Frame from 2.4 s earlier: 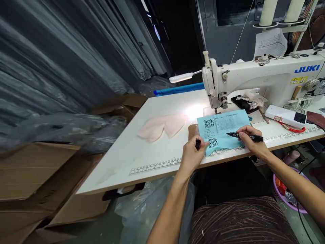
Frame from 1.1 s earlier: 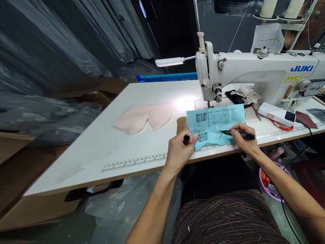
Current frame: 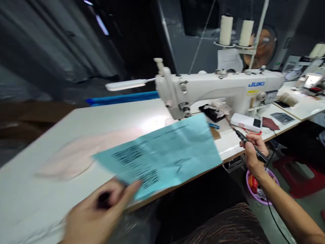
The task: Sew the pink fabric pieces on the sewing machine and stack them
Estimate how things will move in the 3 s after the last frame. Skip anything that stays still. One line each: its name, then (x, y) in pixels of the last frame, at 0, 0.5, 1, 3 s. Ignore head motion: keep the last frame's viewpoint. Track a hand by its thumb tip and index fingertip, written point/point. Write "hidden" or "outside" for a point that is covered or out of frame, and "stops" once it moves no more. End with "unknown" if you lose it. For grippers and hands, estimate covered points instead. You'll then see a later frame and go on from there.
black marker pen: (251, 146) (222, 167) (172, 204) (165, 227)

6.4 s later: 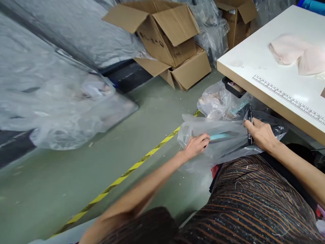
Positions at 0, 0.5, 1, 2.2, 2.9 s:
blue paper ticket with QR codes: (219, 137) (256, 134) outside outside outside
black marker pen: (250, 126) outside outside hidden outside
black marker cap: hidden hidden hidden (317, 94) outside
large clear plastic bag: (226, 141) (215, 117) stops
right hand: (251, 125)/(249, 127) (311, 119)/(300, 112) outside unknown

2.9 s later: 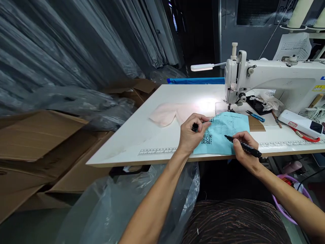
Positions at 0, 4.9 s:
black marker pen: (244, 146) (284, 145)
right hand: (234, 139)/(233, 140) (279, 136)/(273, 141)

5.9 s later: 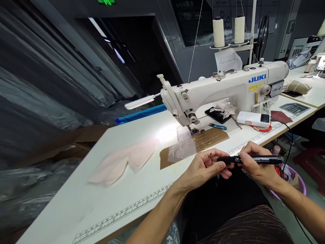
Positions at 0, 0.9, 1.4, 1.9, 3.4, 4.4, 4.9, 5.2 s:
black marker pen: (254, 160) (312, 96) (281, 102) stops
left hand: (229, 164)/(228, 158) (240, 145)/(234, 123) (228, 151)/(227, 131) unknown
right hand: (237, 152)/(242, 162) (304, 94)/(296, 97) (274, 107)/(279, 98) (288, 105)/(287, 108) (207, 198)/(212, 195) (214, 203)/(220, 200) (221, 174)/(214, 187) (227, 166)/(214, 184)

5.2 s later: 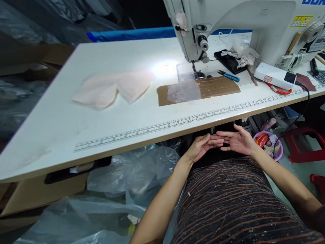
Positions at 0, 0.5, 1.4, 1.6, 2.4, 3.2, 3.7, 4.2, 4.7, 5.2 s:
left hand: (211, 134)/(220, 140) (206, 138)/(198, 141) (189, 141)/(214, 139) (168, 133)/(213, 136) (192, 147)/(207, 145) (173, 56)/(179, 58) (154, 54)/(158, 46) unknown
right hand: (231, 123)/(215, 135) (226, 130)/(230, 128) (238, 138)/(234, 136) (225, 139)/(221, 140) (214, 102)/(209, 107) (202, 61)/(206, 73) (203, 70)/(208, 84) (203, 71)/(208, 84) (204, 74)/(205, 84) (205, 75)/(203, 82)

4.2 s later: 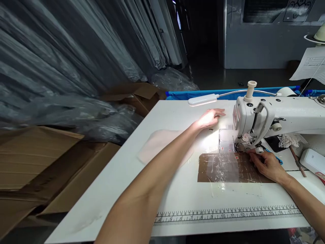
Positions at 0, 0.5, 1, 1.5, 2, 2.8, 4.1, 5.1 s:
right hand: (249, 153)/(250, 162) (249, 154)/(247, 159) (250, 155)/(245, 156) (248, 156)/(242, 155) (241, 161)/(232, 156) (243, 164)/(234, 161) stops

